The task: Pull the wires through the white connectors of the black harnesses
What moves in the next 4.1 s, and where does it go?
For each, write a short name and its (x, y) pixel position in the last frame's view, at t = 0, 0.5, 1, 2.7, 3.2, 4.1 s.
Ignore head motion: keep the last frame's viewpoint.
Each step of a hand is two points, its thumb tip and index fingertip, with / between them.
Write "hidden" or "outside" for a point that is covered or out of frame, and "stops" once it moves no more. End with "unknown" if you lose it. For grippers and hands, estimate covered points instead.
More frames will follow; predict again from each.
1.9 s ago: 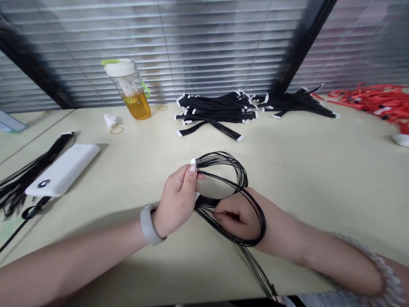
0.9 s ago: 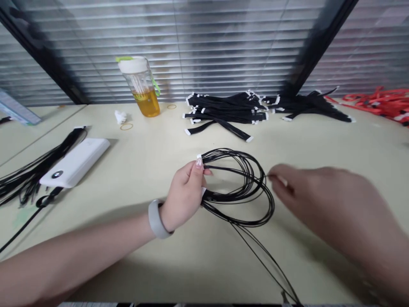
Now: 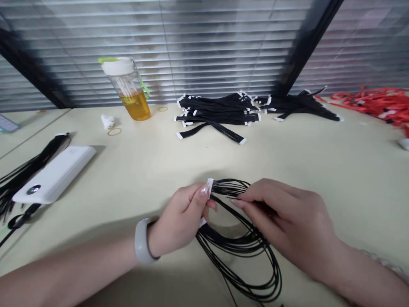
black wire harness with white connectors: (238, 237) (238, 245) (237, 246) (236, 206) stops
left hand: (208, 186)/(209, 214) (214, 190)/(213, 218) (218, 195)/(217, 219) (199, 172)/(204, 191) stops
right hand: (245, 201)/(240, 207) (240, 210)/(237, 214) (240, 206)/(232, 209) unknown

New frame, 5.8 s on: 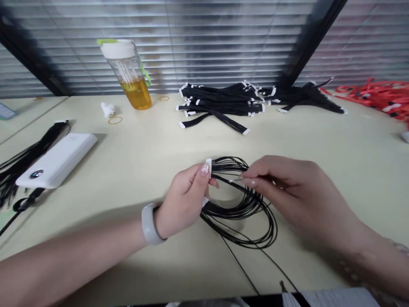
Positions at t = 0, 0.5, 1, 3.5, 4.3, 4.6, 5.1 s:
black wire harness with white connectors: (239, 205) (241, 217) (243, 221) (232, 185) (235, 216) (237, 217) (235, 222)
left hand: (207, 165)/(212, 186) (214, 177)/(213, 202) (218, 181)/(214, 205) (195, 151)/(201, 170) (212, 168)/(211, 195) (214, 169)/(212, 196) (217, 172)/(213, 200)
right hand: (248, 177)/(243, 180) (240, 187)/(244, 184) (239, 187)/(245, 191) (385, 142)/(368, 87) (240, 183)/(236, 188) (243, 187)/(238, 190) (245, 193)/(238, 200)

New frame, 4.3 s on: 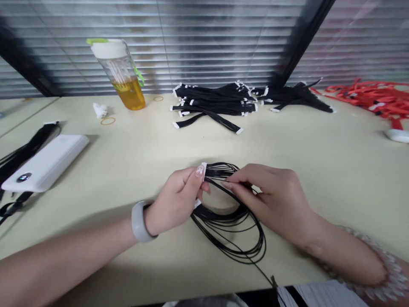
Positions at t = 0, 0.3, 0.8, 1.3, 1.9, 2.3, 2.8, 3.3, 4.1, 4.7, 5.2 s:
black wire harness with white connectors: (228, 213) (229, 215) (228, 220) (229, 223) (229, 225) (208, 167) (208, 165) (225, 200) (233, 222) (235, 226) (235, 227)
left hand: (205, 167)/(204, 194) (206, 168)/(206, 195) (210, 171)/(206, 199) (212, 173)/(207, 199) (213, 176)/(210, 201) (173, 140)/(182, 158) (174, 140)/(184, 159) (199, 163)/(201, 187) (211, 182)/(210, 206) stops
right hand: (232, 181)/(228, 186) (235, 185)/(230, 188) (237, 191)/(231, 198) (231, 192)/(225, 194) (232, 190)/(229, 197) (235, 183)/(243, 179) (261, 164)/(260, 163) (244, 171)/(231, 157) (234, 193)/(240, 199) (239, 198)/(243, 204) (244, 199)/(241, 207)

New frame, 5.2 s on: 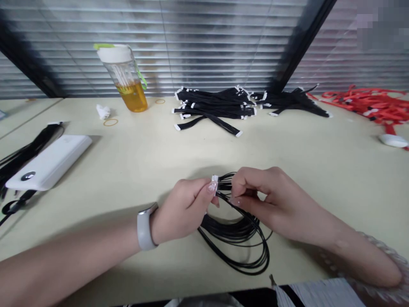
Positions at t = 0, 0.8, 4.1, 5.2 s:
pile of finished black harnesses: (214, 104) (214, 104) hidden (264, 243)
black harness with loose wire ends: (19, 165) (19, 165) hidden (133, 161)
black harness with loose wire ends: (29, 149) (29, 149) hidden (109, 133)
right hand: (244, 199)/(241, 206) (233, 196)/(231, 185) unknown

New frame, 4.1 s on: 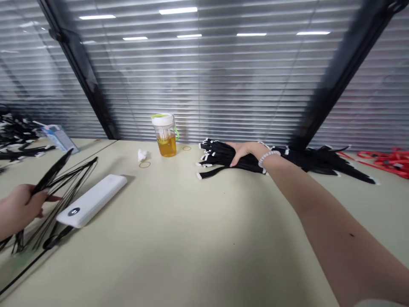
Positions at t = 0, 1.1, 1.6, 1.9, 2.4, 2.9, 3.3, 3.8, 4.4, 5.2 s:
pile of finished black harnesses: hidden outside outside (360, 206) (342, 177) (347, 182) stops
black harness with loose wire ends: hidden (178, 271) (198, 272) (211, 258) (215, 256) (210, 269) (245, 237) (254, 242) (321, 261) hidden
black harness with loose wire ends: hidden (158, 208) (168, 228) (178, 236) (182, 229) (174, 236) (197, 185) (203, 184) stops

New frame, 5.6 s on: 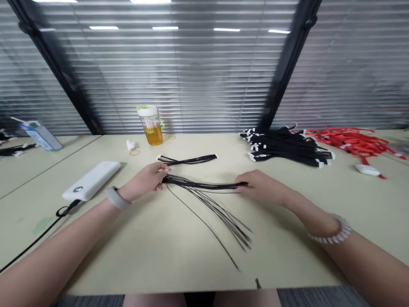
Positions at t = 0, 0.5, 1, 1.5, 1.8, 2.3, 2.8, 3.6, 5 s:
black harness with loose wire ends: (201, 188) (207, 191) (206, 188) (209, 192) (212, 192) (213, 188) (215, 185) (205, 194) (210, 210)
left hand: (171, 169)/(169, 174) (168, 182)/(172, 186) (168, 199)/(190, 183) (168, 199)/(183, 193) (182, 197)/(188, 195) (182, 185)/(181, 188) (182, 188)/(188, 190) (176, 206)/(174, 193) (189, 176)/(188, 189)
right hand: (239, 190)/(241, 194) (247, 170)/(245, 165) (249, 170)/(249, 159) (251, 197)/(249, 196) (256, 193)/(251, 199) unknown

